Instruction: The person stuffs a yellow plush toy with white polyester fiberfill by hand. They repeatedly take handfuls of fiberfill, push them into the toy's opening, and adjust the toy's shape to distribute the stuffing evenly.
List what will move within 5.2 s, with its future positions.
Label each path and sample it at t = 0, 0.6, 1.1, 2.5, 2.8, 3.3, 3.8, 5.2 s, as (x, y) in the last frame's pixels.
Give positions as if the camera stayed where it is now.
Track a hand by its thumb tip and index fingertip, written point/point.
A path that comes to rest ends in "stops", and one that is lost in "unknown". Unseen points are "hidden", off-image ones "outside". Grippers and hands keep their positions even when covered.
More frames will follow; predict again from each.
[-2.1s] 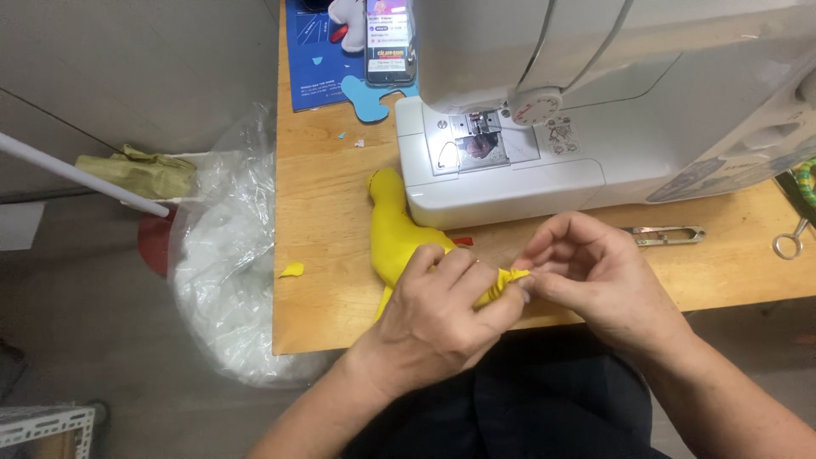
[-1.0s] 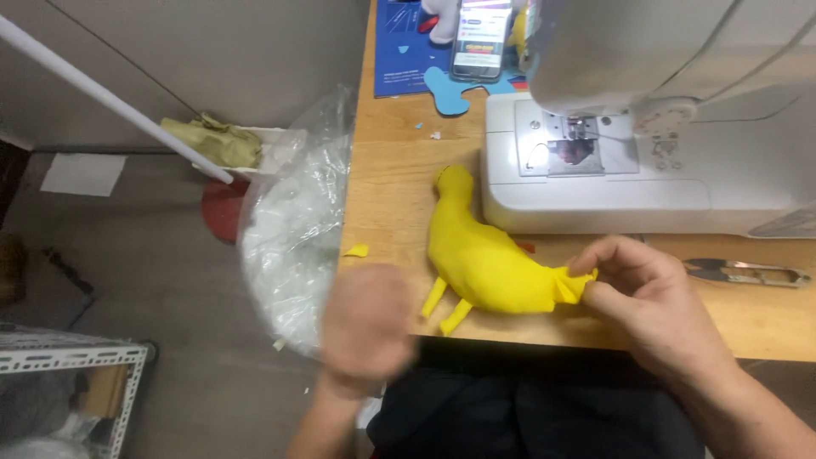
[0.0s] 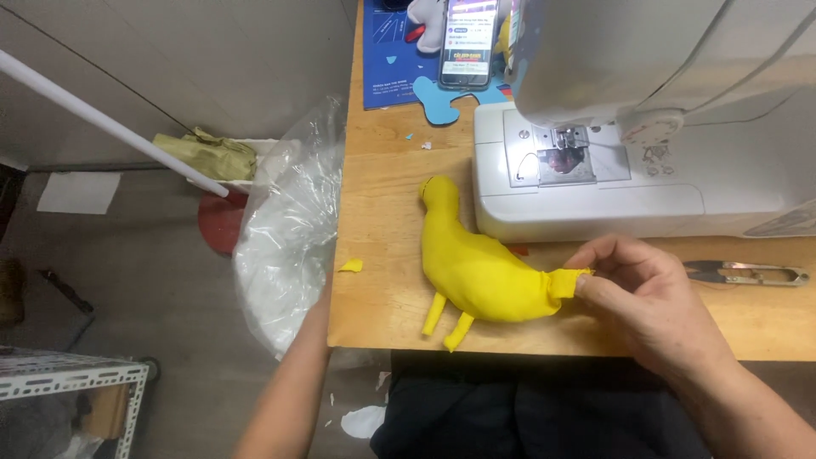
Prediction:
yellow plush toy: (481, 274) (479, 275) (486, 281) (461, 250) (463, 248) (467, 252) (466, 246) (464, 259)
clump of white fiberfill: hidden hidden (267, 288) (529, 317) (510, 310) (529, 316) (515, 315) (514, 325)
left hand: (361, 245)/(358, 255) (336, 267)/(334, 259) (279, 298)/(265, 273) (530, 326)/(520, 284) (508, 318)/(504, 297) (542, 311)/(526, 315) (518, 297)/(516, 301) (501, 329)/(513, 255)
right hand: (573, 281)/(572, 274) (581, 283)/(586, 264) (576, 287)/(580, 268) (543, 313)/(565, 285) (551, 313)/(564, 292) (547, 301)/(567, 284) (546, 306)/(553, 306) (556, 304)/(548, 304)

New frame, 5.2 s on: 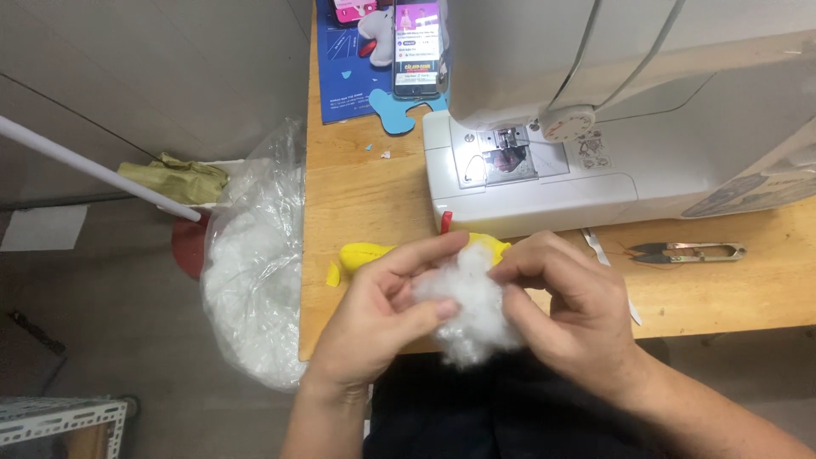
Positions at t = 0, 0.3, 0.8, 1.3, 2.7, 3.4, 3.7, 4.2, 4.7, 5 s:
yellow plush toy: (421, 249) (422, 239) (432, 249) (428, 246) (423, 257) (388, 238) (401, 223) (375, 241) (383, 224) (401, 222)
clump of white fiberfill: (471, 306) (473, 324) (468, 313) (465, 300) (456, 307) (440, 308) (446, 315) (446, 307) (438, 311) (433, 326)
left hand: (458, 310)/(467, 241) (482, 305)/(463, 285) (467, 279)/(447, 281) (446, 291)/(448, 275) (427, 288)/(439, 263) (440, 286)/(442, 242) (442, 285)/(443, 256) (433, 267)/(445, 254) (426, 272)/(429, 237) (447, 289)/(436, 264)
right hand: (508, 282)/(499, 282) (502, 300)/(507, 293) (495, 287)/(496, 296) (497, 295)/(496, 302) (481, 296)/(473, 304) (478, 272)/(469, 271) (477, 281)/(484, 276) (478, 279)/(475, 284) (473, 276)/(451, 273) (470, 294)/(464, 287)

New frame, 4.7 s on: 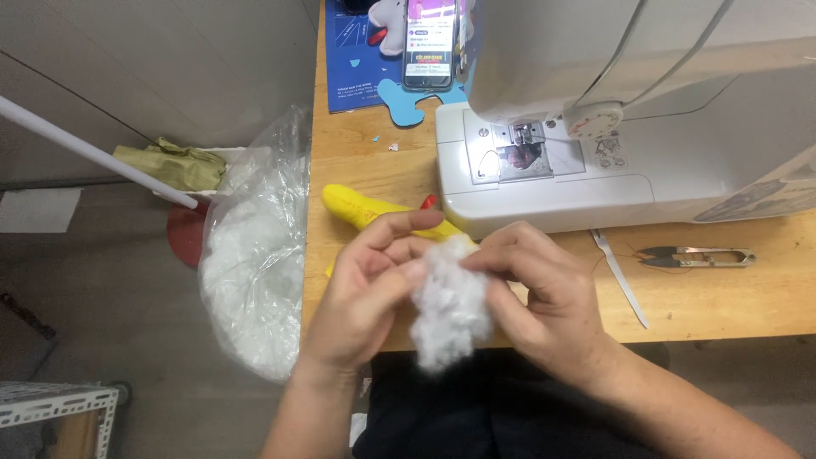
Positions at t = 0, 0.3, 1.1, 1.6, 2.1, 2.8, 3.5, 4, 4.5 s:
yellow plush toy: (395, 215) (413, 214) (408, 215) (411, 214) (408, 219) (410, 212) (412, 215) (410, 206) (402, 202)
clump of white fiberfill: (449, 306) (443, 321) (446, 324) (462, 315) (467, 299) (457, 320) (446, 329) (436, 325) (434, 315)
left hand: (438, 266)/(441, 231) (457, 284)/(447, 258) (436, 302)/(447, 254) (453, 290)/(456, 276) (465, 283)/(460, 271) (434, 301)/(446, 276) (425, 298)/(432, 296) (431, 275)/(426, 272) (451, 286)/(452, 266)
right hand: (486, 272)/(464, 268) (481, 290)/(476, 282) (480, 282)/(488, 281) (477, 283)/(492, 276) (485, 288)/(501, 283) (488, 291)/(490, 288) (489, 298)/(485, 305) (470, 307)/(468, 320) (474, 292)/(472, 292)

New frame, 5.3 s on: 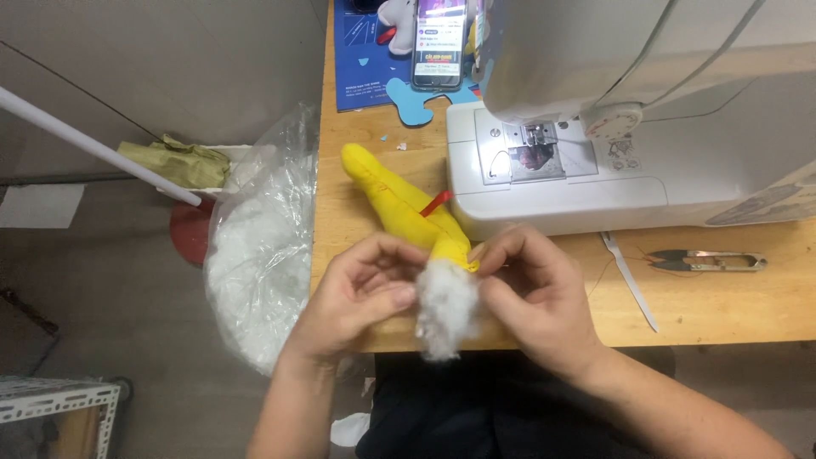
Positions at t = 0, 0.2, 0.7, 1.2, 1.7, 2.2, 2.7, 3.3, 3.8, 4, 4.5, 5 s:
yellow plush toy: (405, 210) (415, 208) (420, 206) (422, 209) (402, 203) (410, 206) (416, 199) (420, 207) (419, 208) (416, 210) (413, 208) (411, 223)
clump of white fiberfill: (446, 307) (436, 315) (440, 309) (453, 290) (445, 282) (450, 275) (447, 283) (470, 255) (459, 266) (460, 272) (467, 279) (475, 287)
left hand: (423, 291)/(421, 257) (429, 284)/(431, 238) (427, 275)/(421, 261) (431, 286)/(447, 277) (428, 268)/(419, 270) (443, 301)/(448, 276) (446, 265)/(416, 239) (463, 288)/(457, 279) (457, 277)/(441, 283) (453, 286)/(445, 263) (455, 285)/(438, 297) (463, 304)/(467, 291)
right hand: (485, 281)/(488, 278) (472, 285)/(479, 280) (467, 301)/(464, 304) (480, 285)/(490, 276) (474, 296)/(469, 307) (490, 282)/(491, 287) (486, 286)/(483, 285) (489, 277)/(497, 275) (489, 286)/(494, 283) (482, 284)/(497, 276) (480, 299)/(488, 302) (502, 283)/(505, 278)

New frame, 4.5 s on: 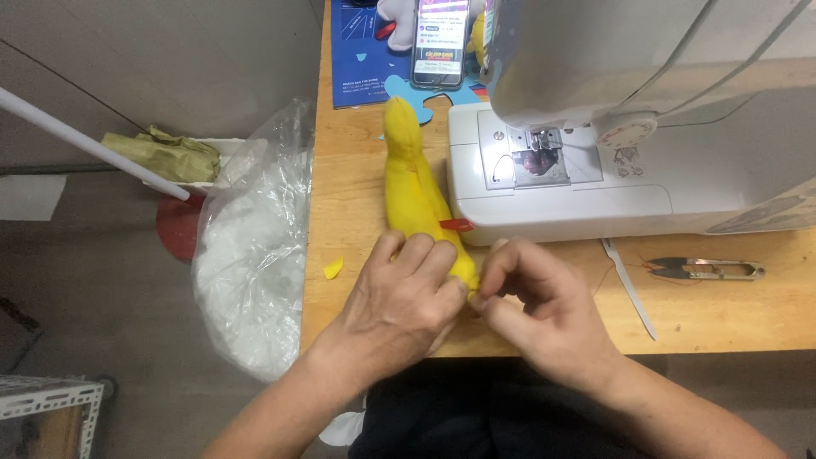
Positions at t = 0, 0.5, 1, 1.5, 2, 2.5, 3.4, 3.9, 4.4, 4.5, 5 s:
yellow plush toy: (416, 207) (414, 222) (403, 217) (398, 258) (391, 252) (383, 249) (397, 256) (408, 260) (419, 280) (430, 288) (456, 301)
left hand: (457, 285)/(440, 297) (467, 305)/(471, 292) (460, 299)/(443, 296) (474, 300)/(446, 247) (464, 298)/(442, 234) (448, 294)/(436, 220) (436, 320)/(422, 226) (429, 310)/(414, 225) (442, 300)/(438, 256) (454, 306)/(434, 271) (458, 321)/(438, 294)
right hand: (482, 300)/(492, 303) (505, 284)/(508, 279) (490, 292)/(496, 306) (507, 286)/(481, 277) (446, 309)/(439, 278) (443, 279)/(442, 295) (471, 273)/(474, 270) (504, 273)/(510, 269) (517, 272)/(520, 271) (521, 274)/(523, 272) (541, 274)/(542, 273)

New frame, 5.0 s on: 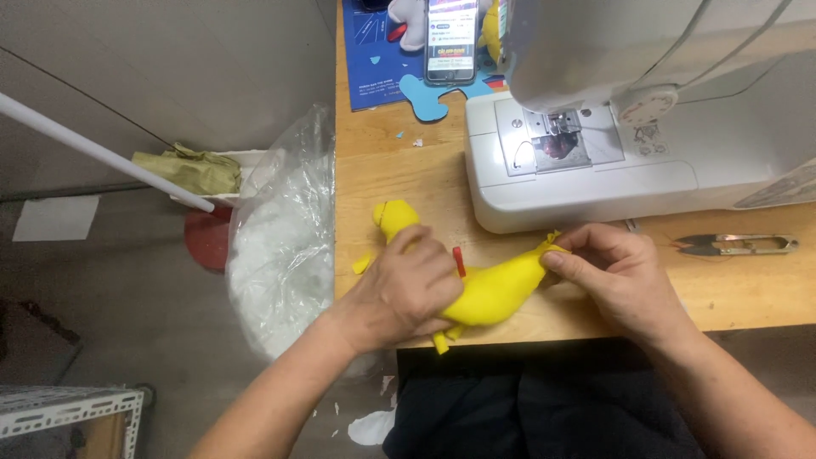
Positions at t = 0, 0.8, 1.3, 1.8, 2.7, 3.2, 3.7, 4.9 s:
yellow plush toy: (465, 291) (460, 291) (462, 291) (472, 281) (416, 221) (418, 193) stops
left hand: (468, 308)/(446, 284) (392, 272)/(386, 177) (366, 264)/(400, 225) (453, 304)/(356, 205) (376, 224)/(386, 116) (305, 254)/(309, 249) (349, 267)/(348, 265) (349, 253)/(343, 242)
right hand: (548, 260)/(549, 259) (554, 266)/(554, 260) (564, 258)/(564, 249) (568, 244)/(567, 234) (503, 274)/(497, 259) (479, 256)/(478, 252) (485, 249)/(479, 247) (488, 249)/(484, 246)

